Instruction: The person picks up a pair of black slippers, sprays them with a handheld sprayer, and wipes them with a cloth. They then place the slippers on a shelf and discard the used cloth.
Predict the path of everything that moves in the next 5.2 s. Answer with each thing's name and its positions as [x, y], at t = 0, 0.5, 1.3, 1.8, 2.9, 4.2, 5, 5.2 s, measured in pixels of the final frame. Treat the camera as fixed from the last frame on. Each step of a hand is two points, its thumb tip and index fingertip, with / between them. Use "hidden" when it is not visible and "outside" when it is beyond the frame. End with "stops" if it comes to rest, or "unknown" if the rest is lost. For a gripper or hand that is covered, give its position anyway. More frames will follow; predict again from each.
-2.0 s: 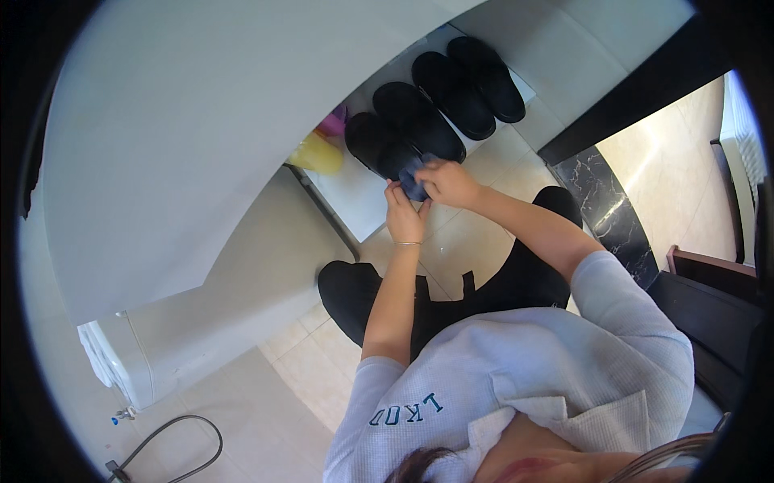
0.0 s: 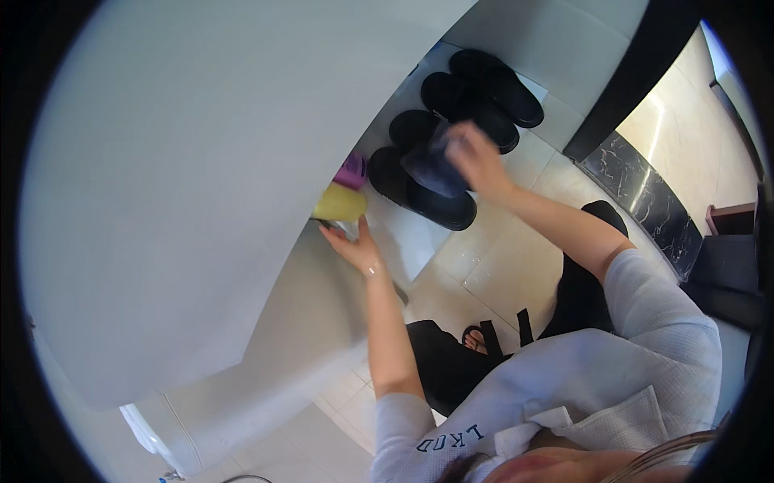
dark blue cloth: [435, 167] [466, 187] [574, 374] outside [105, 368] [101, 358] stops
white tissue sheet: hidden hidden [126, 400] [126, 400] [125, 438] outside [126, 386] [173, 469]
long gray wrapper: hidden hidden [109, 339] [109, 339] [109, 339] [136, 347] [168, 473] outside
second gray wrapper: hidden hidden [103, 334] [103, 334] [103, 334] [110, 314] [121, 414] hidden
left hand: [359, 220]/[323, 226] [457, 246]/[445, 226] [563, 391]/[565, 341] outside [135, 455]/[135, 445] outside/[192, 481] [157, 440]/[164, 419] outside/[184, 451]
right hand: [444, 158]/[441, 132] [478, 164]/[479, 159] [592, 358]/[580, 355] unknown

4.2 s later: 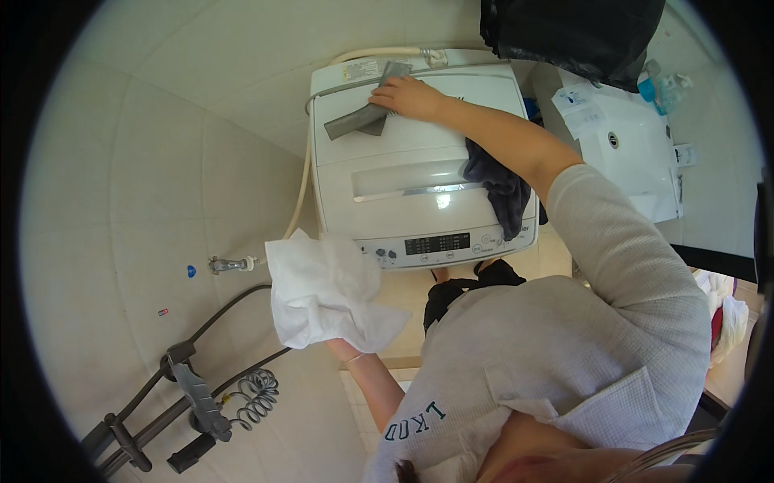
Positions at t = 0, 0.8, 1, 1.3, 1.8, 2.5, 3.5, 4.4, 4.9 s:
white tissue sheet: [327, 290] [441, 175] [443, 264] [380, 274] [373, 263] [443, 207] [598, 207] [550, 252] [565, 250]
long gray wrapper: [356, 120] [422, 268] [418, 342] [385, 345] [384, 317] [447, 291] [574, 281] [527, 323] [542, 314]
second gray wrapper: [389, 82] [415, 192] hidden hidden hidden hidden hidden hidden hidden
white and blue plastic packet: [580, 112] [580, 112] [580, 112] [580, 112] [580, 112] [580, 112] [616, 202] [551, 265] [566, 259]
left hand: [313, 304]/[313, 285] [398, 230]/[415, 214] [432, 295]/[422, 249] [360, 304]/[365, 293] [351, 293]/[357, 279] [427, 249]/[429, 238] [578, 213]/[559, 211] [520, 284]/[498, 267] [537, 276]/[515, 257]
right hand: [393, 107]/[373, 100] [441, 271]/[419, 242] [457, 295]/[445, 277] [412, 185]/[406, 182] [401, 181]/[399, 179] [460, 252]/[459, 241] [586, 265]/[581, 253] [657, 180]/[659, 184] [657, 205]/[657, 196]

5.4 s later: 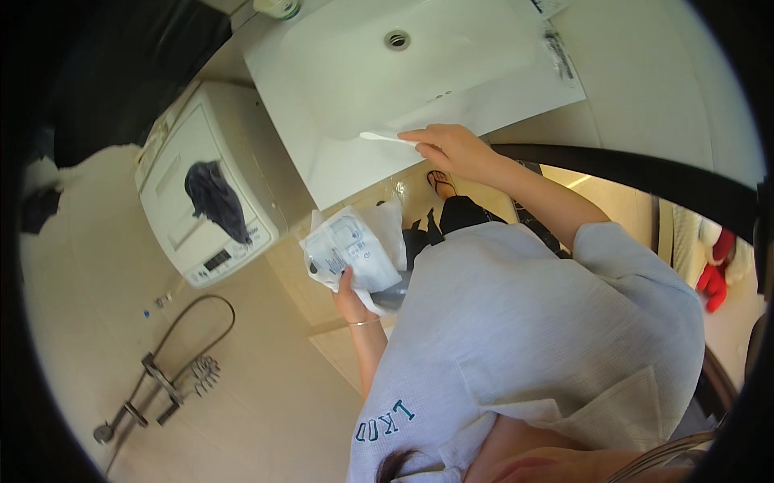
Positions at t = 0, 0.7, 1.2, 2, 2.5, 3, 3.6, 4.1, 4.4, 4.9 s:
white tissue sheet: [381, 229] [404, 229] [358, 221] [374, 204] [379, 205] [338, 273] [348, 326] [341, 351] [339, 355] [339, 360]
long gray wrapper: [392, 296] [430, 216] hidden hidden hidden hidden hidden hidden hidden hidden
white and blue plastic packet: [348, 250] [377, 204] [348, 253] hidden hidden hidden hidden hidden hidden hidden
white toothbrush: [389, 139] [407, 203] [417, 242] [422, 231] [418, 234] [382, 295] [373, 325] [352, 337] [342, 343] [327, 352]
paper cup with toothbrush: [277, 6] [277, 6] [277, 6] [346, 154] [361, 166] [313, 267] [332, 334] [335, 361] [339, 367] [347, 372]
small gray wrapper scrap: outside outside outside outside outside outside [274, 246] [261, 324] [250, 336] [303, 377]
left hand: [350, 271]/[338, 258] [371, 209]/[371, 190] [332, 256]/[338, 221] [344, 187]/[347, 173] [349, 177]/[339, 173] [311, 280]/[305, 273] [337, 340]/[336, 335] [343, 366]/[345, 364] [345, 367]/[349, 365] [351, 369]/[359, 366]
right hand: [422, 150]/[399, 136] [423, 187]/[389, 185] [393, 223]/[387, 222] [382, 173]/[383, 166] [410, 14]/outside outside [281, 220]/[275, 220] [260, 303]/[256, 305] [246, 320]/[246, 320] [299, 368]/[300, 368]

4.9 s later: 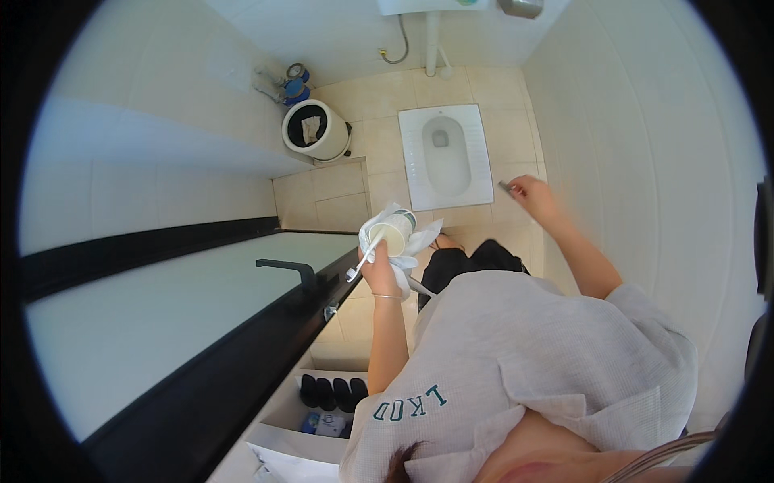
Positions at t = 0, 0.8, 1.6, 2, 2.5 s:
white tissue sheet: [409, 248] [375, 201] [305, 162] [297, 134] [297, 134]
white toothbrush: [420, 287] [398, 208] hidden hidden hidden
paper cup with toothbrush: [392, 232] [344, 193] [313, 118] stops
cream trash bin shell: [314, 129] [314, 129] [314, 140] [314, 128] [372, 81]
left hand: [383, 239]/[374, 231] [347, 207]/[343, 209] [317, 129]/[311, 135] [290, 191]/[299, 190] [305, 168]/[306, 172]
right hand: [513, 191]/[512, 188] [311, 131]/[305, 119] [335, 126]/[346, 122] [335, 107]/[338, 107] [394, 78]/[400, 83]

